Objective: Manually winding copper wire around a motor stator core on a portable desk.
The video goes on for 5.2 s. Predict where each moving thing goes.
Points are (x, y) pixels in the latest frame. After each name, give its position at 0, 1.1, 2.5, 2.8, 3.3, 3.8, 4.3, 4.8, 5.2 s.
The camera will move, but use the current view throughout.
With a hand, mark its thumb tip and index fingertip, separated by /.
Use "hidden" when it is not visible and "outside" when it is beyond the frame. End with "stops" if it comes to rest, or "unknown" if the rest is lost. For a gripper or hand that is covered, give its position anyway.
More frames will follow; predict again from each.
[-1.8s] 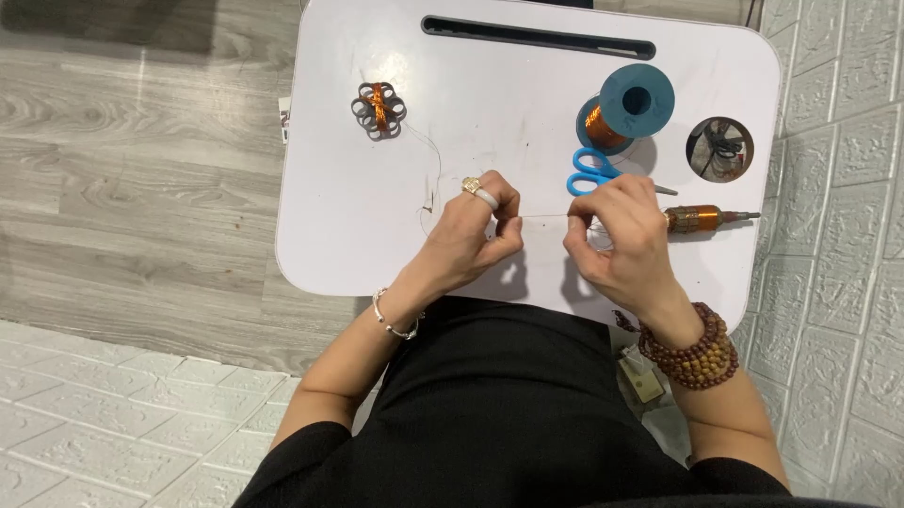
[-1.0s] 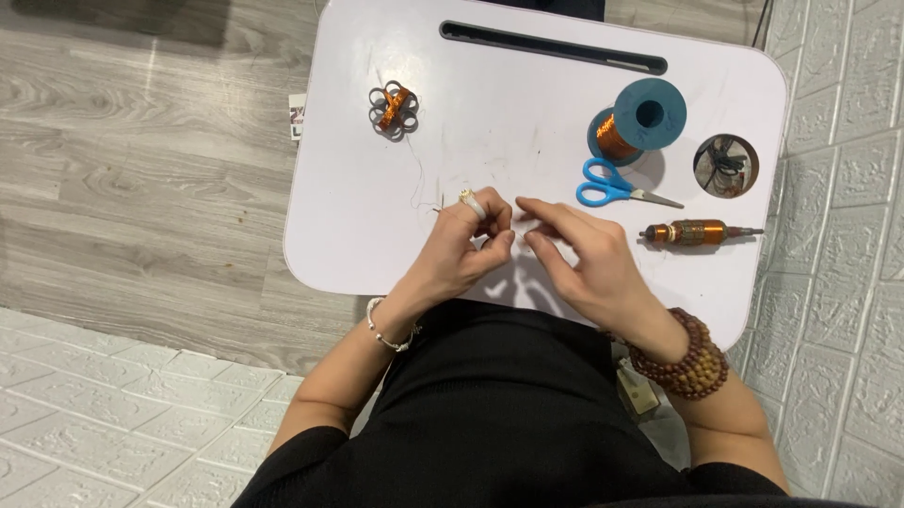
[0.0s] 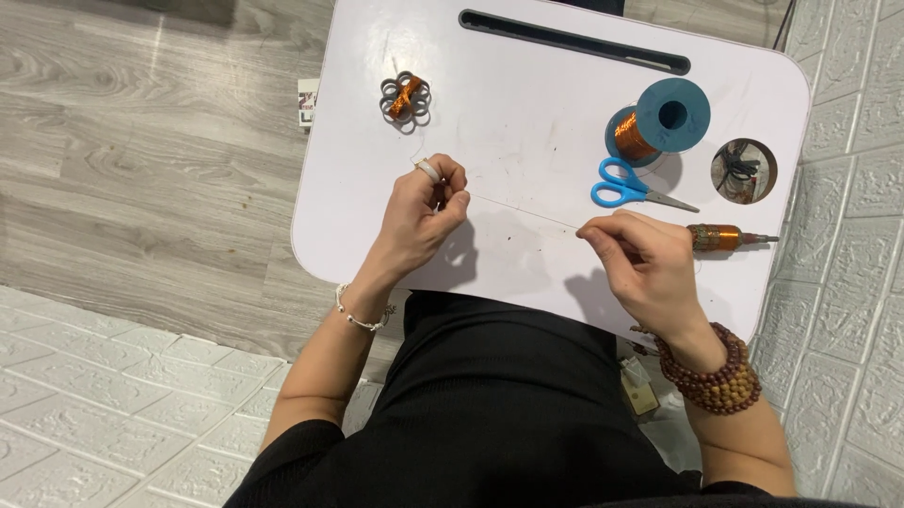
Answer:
gray stator core with copper windings: (404, 99) (379, 128) (317, 42) (325, 69) (411, 206) (416, 27) (424, 19) (501, 109) (494, 177)
thin copper wire strand: (523, 212) (521, 191) (498, 152) (508, 163) (573, 186) (542, 119) (516, 115) (551, 119) (553, 143)
left hand: (466, 195)/(462, 196) (409, 160)/(406, 163) (307, 49)/(295, 16) (291, 71)/(306, 28) (417, 218)/(424, 207) (407, 21)/(404, 3) (407, 15)/outside (490, 108)/(507, 73) (498, 179)/(517, 155)
right hand: (587, 222)/(579, 233) (632, 211)/(623, 222) (645, 241)/(636, 238) (659, 219)/(656, 213) (740, 166)/(739, 159) (676, 231)/(667, 230) (667, 199)/(660, 158) (568, 130)/(542, 101) (592, 106)/(587, 131)

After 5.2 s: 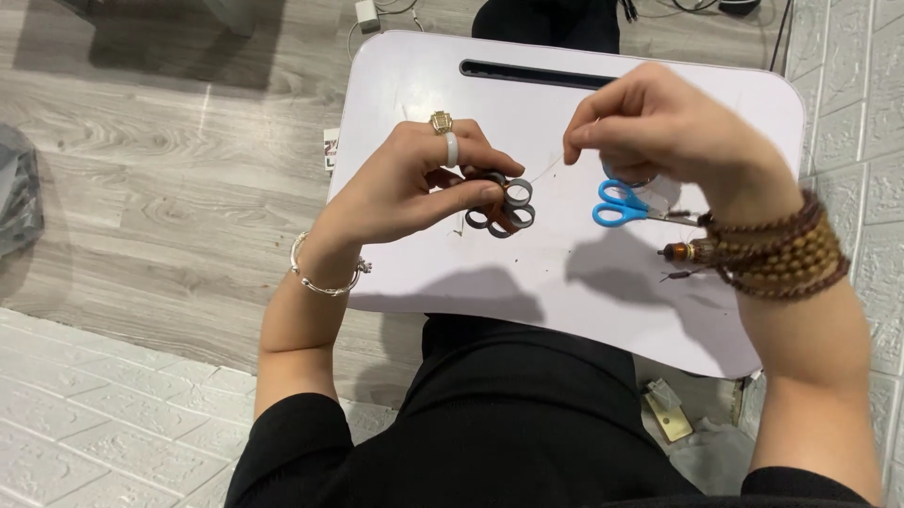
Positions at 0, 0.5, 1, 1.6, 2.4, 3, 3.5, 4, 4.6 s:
gray stator core with copper windings: (499, 203) (480, 134) (481, 112) (471, 78) (471, 79) (463, 77) (429, 67) (354, 68) (269, 74)
thin copper wire strand: (548, 171) (511, 152) (488, 155) (501, 175) (478, 118) (485, 119) (480, 119) (455, 121) (418, 121)
left hand: (501, 200)/(516, 179) (480, 126)/(485, 106) (458, 98)/(468, 78) (463, 94)/(463, 76) (469, 115)/(460, 100) (459, 101)/(446, 97) (423, 88)/(400, 87) (359, 86)/(313, 88) (263, 87)/(218, 86)
right hand: (579, 141)/(577, 162) (530, 139)/(531, 177) (500, 164)/(503, 198) (492, 133)/(483, 95) (494, 122)/(489, 126) (517, 145)/(510, 152) (535, 149)/(529, 157) (548, 156)/(541, 163) (552, 155)/(545, 164)

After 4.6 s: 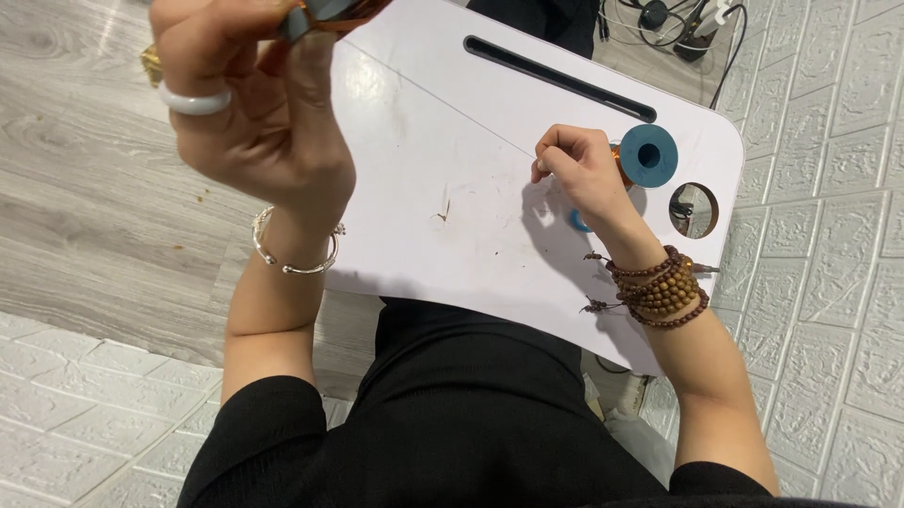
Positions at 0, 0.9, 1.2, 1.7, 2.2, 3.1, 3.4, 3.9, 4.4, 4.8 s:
gray stator core with copper windings: (336, 13) (495, 77) (514, 100) (502, 144) (512, 186) (510, 102) (507, 94) (513, 136) (531, 176) (534, 190)
thin copper wire strand: (441, 100) (484, 136) (514, 146) (527, 145) (523, 165) (544, 138) (541, 140) (552, 110) (552, 129) (580, 122)
left hand: (318, 25)/(276, 11) (480, 106)/(461, 70) (494, 126)/(480, 84) (515, 146)/(493, 135) (509, 175)/(511, 165) (500, 99)/(514, 89) (517, 129)/(508, 96) (527, 149)/(516, 145) (540, 189)/(532, 189) (536, 200)/(532, 207)
right hand: (542, 159)/(535, 166) (510, 199)/(491, 131) (530, 181)/(508, 192) (539, 142)/(538, 163) (529, 163)/(523, 175) (556, 167)/(554, 152) (560, 171)/(556, 165) (534, 185)/(555, 167) (553, 160)/(548, 161) (575, 147)/(552, 153)

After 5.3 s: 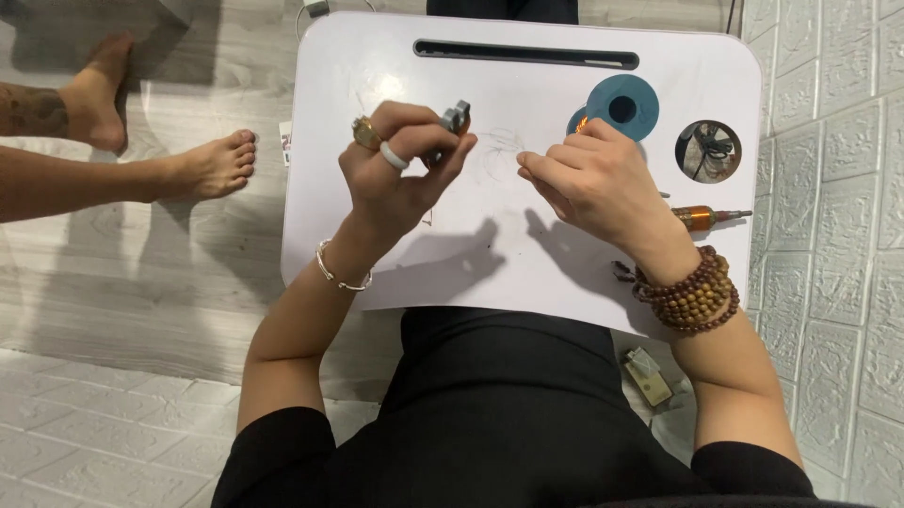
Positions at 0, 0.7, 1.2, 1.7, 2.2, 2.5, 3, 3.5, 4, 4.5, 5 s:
gray stator core with copper windings: (451, 124) (447, 122) (463, 131) (471, 162) (472, 191) (457, 175) (462, 167) (462, 173) (468, 178) (428, 140) (427, 140)
thin copper wire strand: (496, 145) (498, 142) (501, 158) (506, 182) (519, 184) (520, 166) (508, 190) (513, 188) (507, 201) (511, 122) (492, 143)
left hand: (467, 131)/(453, 141) (469, 131)/(448, 138) (482, 141)/(467, 143) (493, 156)/(477, 157) (489, 180)/(488, 175) (479, 170)/(474, 165) (482, 158)/(477, 155) (483, 170)/(480, 166) (488, 181)/(487, 176) (457, 134)/(445, 134) (467, 135)/(452, 139)
right hand: (532, 154)/(530, 161) (538, 167)/(538, 163) (540, 177)/(545, 182) (540, 174)/(539, 172) (574, 129)/(566, 135) (601, 103)/(591, 111) (548, 152)/(536, 158) (549, 152)/(537, 154) (550, 148)/(538, 155) (642, 86)/(638, 77) (563, 146)/(556, 140)

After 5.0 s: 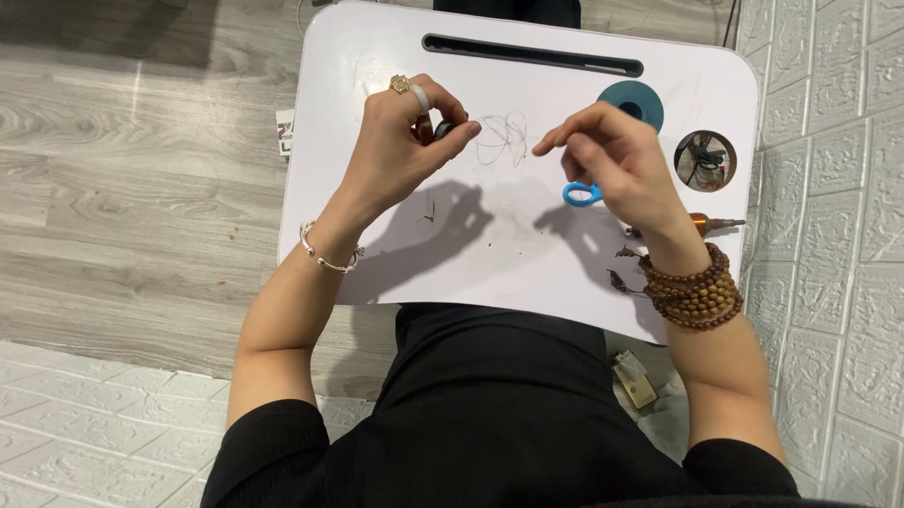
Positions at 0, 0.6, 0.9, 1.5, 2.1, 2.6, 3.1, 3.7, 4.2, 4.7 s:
gray stator core with copper windings: (436, 133) (450, 142) (452, 151) (465, 149) (468, 152) (467, 155) (463, 148) (452, 148) (444, 144) (460, 164)
thin copper wire strand: (501, 138) (525, 153) (519, 148) (513, 184) (517, 166) (515, 140) (514, 171) (507, 159) (525, 148) (511, 175)
left hand: (477, 129)/(462, 133) (484, 144)/(494, 133) (489, 138)/(496, 123) (494, 135)/(490, 131) (495, 143)/(494, 136) (490, 140)/(495, 137) (488, 135)/(494, 131) (482, 128)/(486, 127) (479, 126)/(477, 121) (486, 139)/(497, 142)
right hand: (570, 144)/(564, 138) (583, 136)/(573, 136) (558, 155)/(539, 132) (534, 175)/(507, 171) (538, 164)/(510, 146) (540, 169)/(509, 131) (525, 175)/(509, 164) (536, 158)/(531, 137) (564, 146)/(568, 142) (542, 158)/(543, 158)

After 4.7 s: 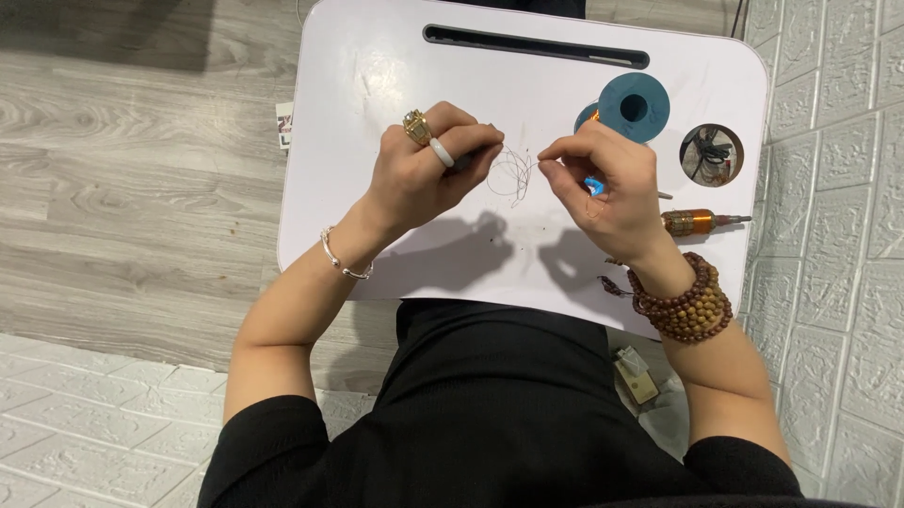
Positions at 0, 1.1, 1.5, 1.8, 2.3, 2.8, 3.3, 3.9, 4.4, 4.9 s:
gray stator core with copper windings: (460, 162) (445, 143) (435, 143) (427, 138) (431, 141) (442, 165) (461, 167) (444, 159) (467, 145) (484, 138)
thin copper wire strand: (511, 174) (502, 162) (501, 149) (512, 129) (494, 166) (506, 166) (519, 152) (499, 163) (507, 149) (509, 155)
left hand: (487, 137)/(498, 139) (472, 117)/(476, 116) (462, 114)/(466, 114) (456, 110)/(459, 109) (458, 112)/(461, 111) (475, 139)/(475, 130) (491, 141)/(494, 138) (472, 132)/(473, 129) (466, 116)/(468, 122) (492, 140)/(485, 135)
right hand: (543, 156)/(544, 156) (537, 210)/(537, 210) (566, 168)/(564, 167) (592, 141)/(589, 138) (566, 196)/(560, 180) (592, 152)/(581, 183) (525, 208)/(512, 156) (530, 190)/(524, 183) (553, 168)/(511, 190) (535, 169)/(516, 155)

